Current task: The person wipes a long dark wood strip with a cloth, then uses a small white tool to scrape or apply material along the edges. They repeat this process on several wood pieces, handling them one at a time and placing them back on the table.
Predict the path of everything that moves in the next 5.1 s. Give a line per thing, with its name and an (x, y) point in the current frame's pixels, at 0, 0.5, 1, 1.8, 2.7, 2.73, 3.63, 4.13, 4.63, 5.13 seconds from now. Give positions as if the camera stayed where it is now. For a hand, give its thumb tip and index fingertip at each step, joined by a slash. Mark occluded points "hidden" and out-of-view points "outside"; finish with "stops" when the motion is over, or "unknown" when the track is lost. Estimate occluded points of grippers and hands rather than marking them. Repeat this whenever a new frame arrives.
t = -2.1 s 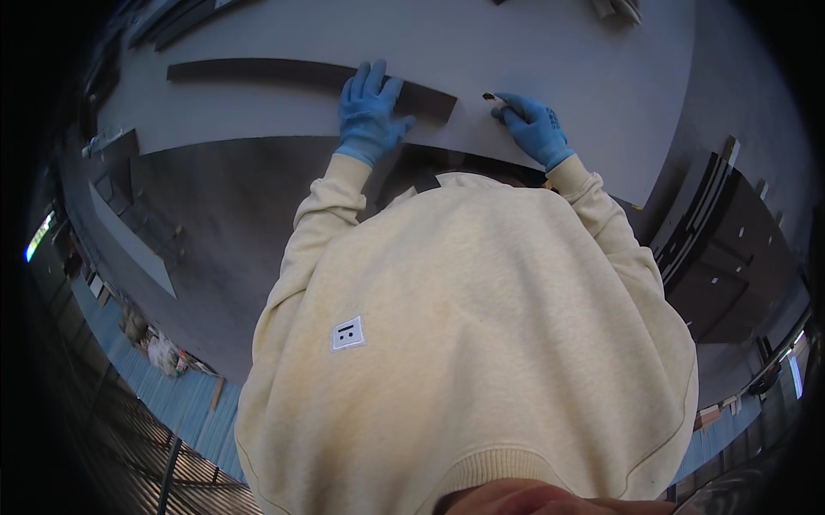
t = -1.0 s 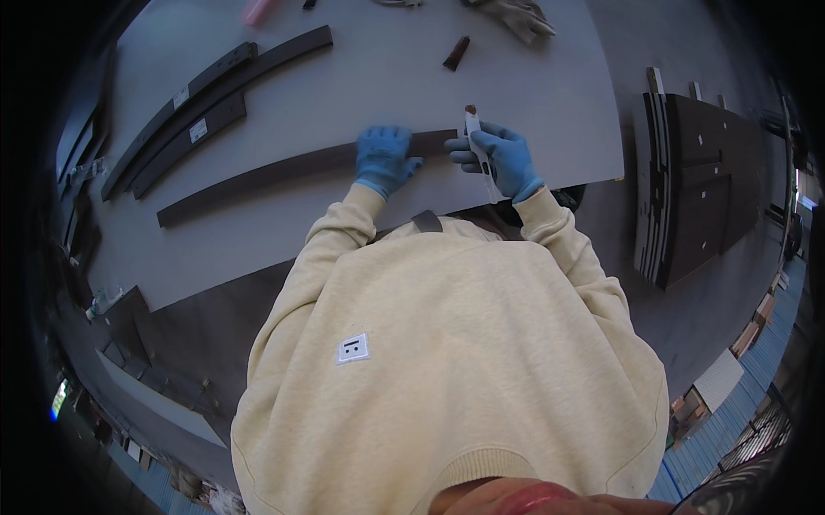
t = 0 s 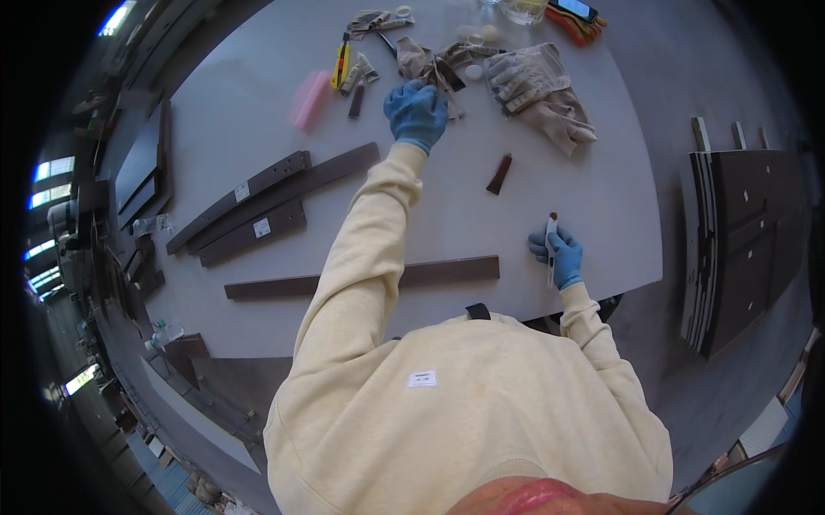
small white plastic knife: (552, 245) (549, 239) (547, 238) (549, 252) (547, 247) (548, 247) (548, 249) (540, 279) (531, 354) (587, 407)
crumpled beige rag: (423, 70) (436, 82) (383, 27) (332, 42) (393, 69) stops
small stained pinkish cloth: (365, 22) (365, 22) hidden hidden (368, 26) (367, 25) (336, 9) (479, 142) (521, 249) (513, 229)
left hand: (444, 97)/(437, 92) (447, 51)/(437, 48) outside outside (366, 31)/(360, 35) (366, 31)/(359, 34) (316, 5)/outside (473, 182)/(462, 144) (523, 317)/(534, 288) (534, 276)/(557, 261)
right hand: (553, 229)/(545, 228) (548, 234)/(538, 235) (547, 234)/(537, 233) (549, 241)/(541, 236) (547, 241)/(538, 241) (548, 241)/(538, 242) (549, 244)/(537, 248) (536, 259)/(542, 238) (520, 320)/(511, 312) (573, 371)/(559, 364)

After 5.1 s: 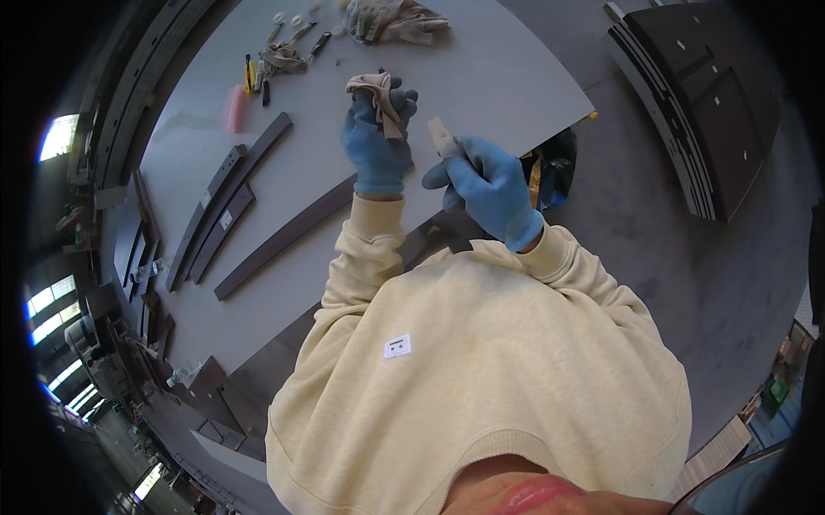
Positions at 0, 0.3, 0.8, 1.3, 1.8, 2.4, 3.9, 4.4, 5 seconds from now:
small white plastic knife: (451, 149) (485, 156) (500, 212) (480, 143) (473, 111) (452, 85) (463, 94) stops
small stained pinkish cloth: (376, 98) (463, 116) (427, 172) (414, 183) (383, 179) (321, 142) (479, 193) (425, 178) (414, 175)
left hand: (364, 92)/(387, 78) (451, 135)/(456, 113) (439, 179)/(443, 170) (407, 181)/(424, 182) (379, 178)/(399, 173) (321, 144)/(327, 138) (477, 202)/(483, 217) (400, 183)/(394, 169) (397, 178)/(377, 155)
right hand: (451, 153)/(435, 156) (482, 160)/(469, 160) (498, 212)/(489, 211) (471, 142)/(468, 132) (469, 114)/(467, 102) (449, 91)/(445, 81) (474, 155)/(469, 160) (421, 161)/(417, 150) (413, 157)/(410, 151)

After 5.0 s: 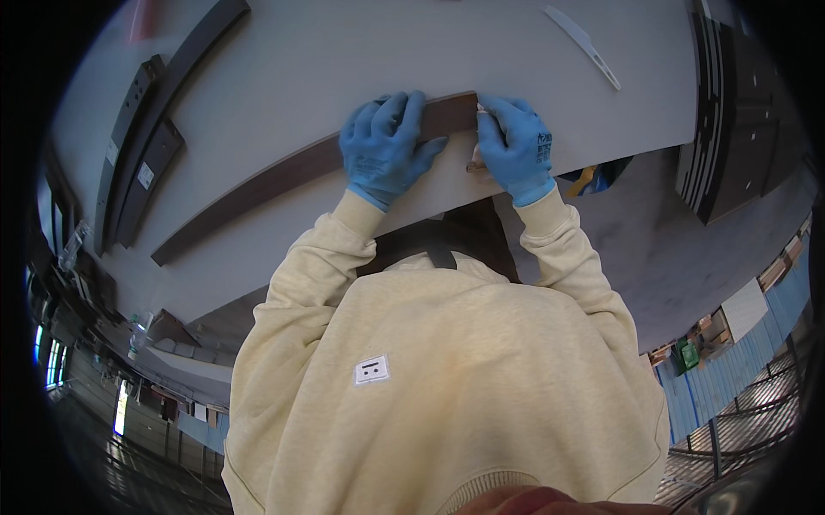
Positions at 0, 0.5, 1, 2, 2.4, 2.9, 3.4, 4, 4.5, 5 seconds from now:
small stained pinkish cloth: (480, 144) (481, 143) (479, 141) (489, 142) (479, 146) (469, 149) (475, 144) (463, 143) stops
right hand: (484, 114)/(481, 101) (480, 104)/(484, 97) (477, 98)/(485, 96) (497, 108)/(499, 99) (484, 117)/(484, 107) (474, 114)/(476, 106) (490, 107)/(501, 99) (470, 104)/(487, 102) (469, 105)/(482, 105) (468, 104)/(480, 110)

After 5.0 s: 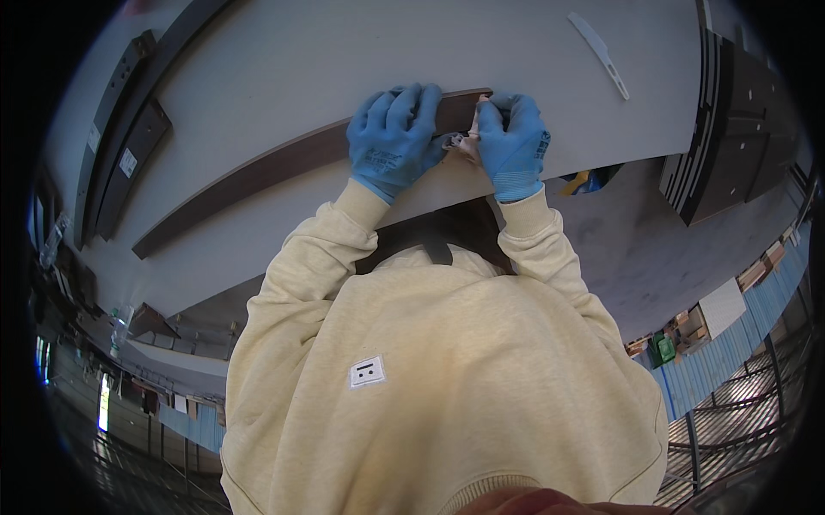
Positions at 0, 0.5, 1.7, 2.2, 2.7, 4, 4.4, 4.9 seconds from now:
small stained pinkish cloth: (468, 139) (466, 139) (515, 165) (508, 169) (522, 213) (505, 192) (511, 196) (505, 191)
left hand: (440, 130)/(437, 90) (447, 129)/(437, 90) (452, 130)/(437, 90) (498, 190)/(493, 138) (525, 203)/(525, 198) (507, 198)/(496, 133) (504, 200)/(490, 122) (507, 189)/(494, 112)
right hand: (482, 101)/(492, 108) (483, 101)/(495, 109) (539, 121)/(544, 120) (542, 139)/(545, 129) (546, 200)/(542, 172) (524, 172)/(520, 168) (530, 170)/(533, 136) (528, 162)/(526, 146)

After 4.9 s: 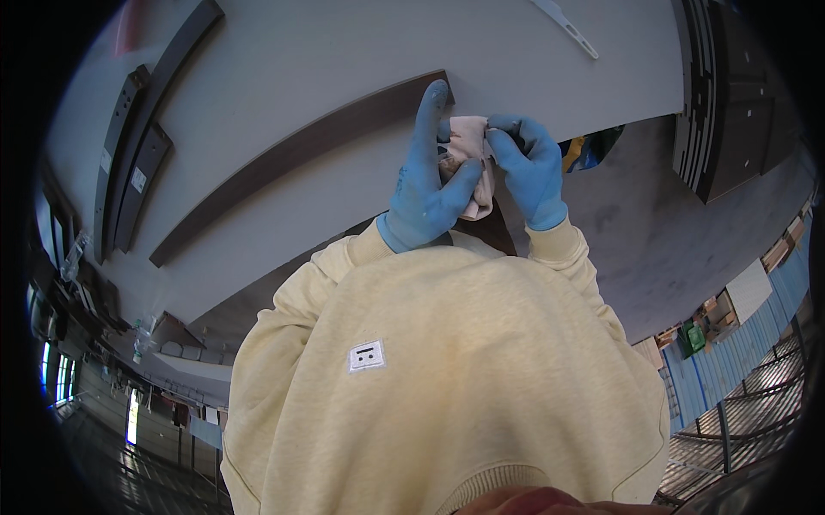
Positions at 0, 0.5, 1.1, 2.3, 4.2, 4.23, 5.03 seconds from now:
long dark wood strip: (289, 151) (289, 151) (289, 151) (285, 155) (316, 189) (325, 196) (512, 323)
small stained pinkish cloth: (469, 165) (463, 149) (462, 139) (443, 133) (501, 204) (512, 218) (640, 338)
left hand: (466, 161)/(435, 86) (458, 159)/(432, 89) (460, 159)/(442, 109) (381, 91)/(371, 77) (441, 177)/(434, 127) (461, 188)/(453, 142) (617, 329)/(658, 276)
right hand: (493, 134)/(492, 119) (483, 136)/(480, 110) (482, 141)/(477, 125) (449, 94)/(454, 85) (538, 179)/(546, 158) (551, 190)/(562, 172) (651, 325)/(671, 339)

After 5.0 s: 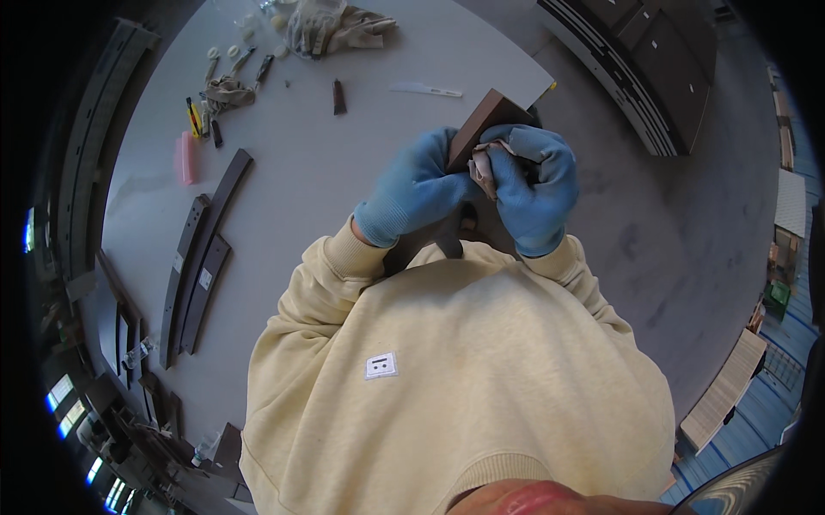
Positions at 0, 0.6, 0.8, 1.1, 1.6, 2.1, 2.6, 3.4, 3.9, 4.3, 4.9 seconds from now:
long dark wood strip: (415, 225) (397, 230) (390, 229) (384, 223) (387, 220) (386, 225) (384, 233) (388, 240) (389, 240) (380, 226) (381, 226)
small stained pinkish cloth: (486, 166) (472, 150) (465, 165) (455, 151) (456, 145) (448, 152) (433, 156) (440, 160) (445, 156) (475, 150) (472, 150)
left hand: (476, 180)/(484, 139) (462, 170)/(468, 139) (454, 171)/(460, 140) (448, 168)/(455, 138) (446, 163)/(450, 125) (441, 164)/(447, 132) (436, 166)/(445, 125) (440, 167)/(447, 144) (444, 172)/(448, 141) (431, 171)/(438, 139) (434, 172)/(446, 156)
right hand: (486, 154)/(506, 146) (466, 124)/(511, 109) (453, 138)/(487, 122) (443, 145)/(457, 123) (466, 108)/(479, 109) (452, 113)/(464, 117) (433, 130)/(450, 131) (448, 128)/(459, 126) (460, 117)/(477, 117) (514, 108)/(526, 111) (486, 103)/(495, 99)

